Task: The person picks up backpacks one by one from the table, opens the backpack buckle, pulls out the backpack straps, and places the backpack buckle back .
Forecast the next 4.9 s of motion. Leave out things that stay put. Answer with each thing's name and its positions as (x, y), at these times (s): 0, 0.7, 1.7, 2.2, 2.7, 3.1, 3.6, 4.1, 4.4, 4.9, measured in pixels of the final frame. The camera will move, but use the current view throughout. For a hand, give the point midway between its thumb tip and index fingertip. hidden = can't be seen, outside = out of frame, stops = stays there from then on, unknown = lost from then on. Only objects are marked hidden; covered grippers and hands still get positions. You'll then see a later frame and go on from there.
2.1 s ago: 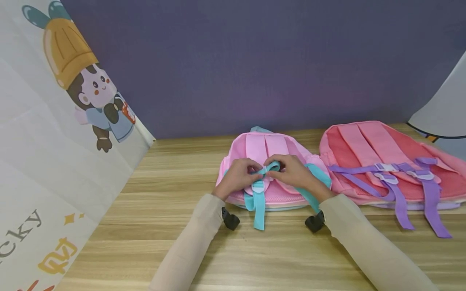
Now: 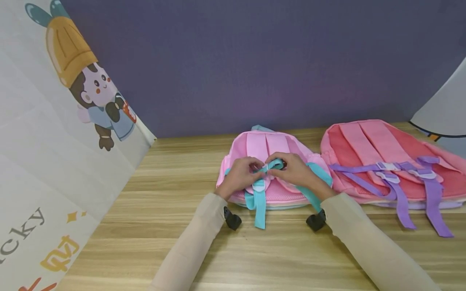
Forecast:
right hand: (270, 169) (269, 170) (269, 170) (269, 169) (270, 168) (272, 168) (273, 166) (276, 162) (279, 158) (287, 157)

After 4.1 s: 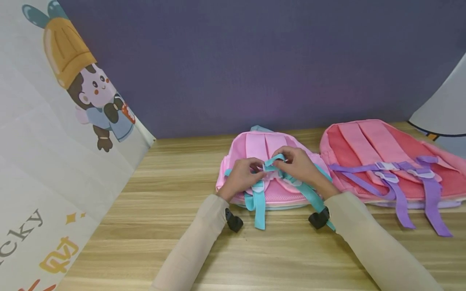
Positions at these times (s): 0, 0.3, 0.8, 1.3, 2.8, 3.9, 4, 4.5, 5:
right hand: (276, 162) (278, 158) (286, 157) (298, 154) (283, 168) (274, 172) (276, 171) (283, 171) (289, 170)

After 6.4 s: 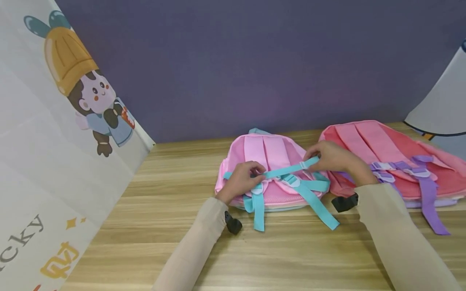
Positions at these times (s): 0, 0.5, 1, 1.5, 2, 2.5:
left hand: (268, 175) (268, 176) (268, 176) (268, 176) (269, 175) (278, 173)
right hand: (309, 168) (315, 170) (318, 172) (318, 171) (321, 164) (350, 161)

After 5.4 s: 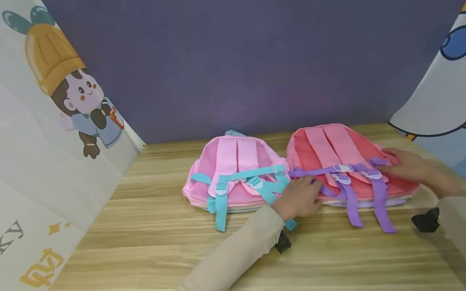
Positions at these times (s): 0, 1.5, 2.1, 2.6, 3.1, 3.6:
light pink backpack with teal straps: (237, 174) (194, 177) (199, 177) (190, 177) (182, 177) (179, 178)
coral backpack with purple straps: (344, 166) (302, 170) (304, 170) (294, 170) (285, 168) (282, 169)
left hand: (325, 194) (276, 199) (276, 198) (263, 196) (251, 193) (248, 190)
right hand: (387, 161) (340, 167) (340, 168) (332, 166) (320, 165) (314, 163)

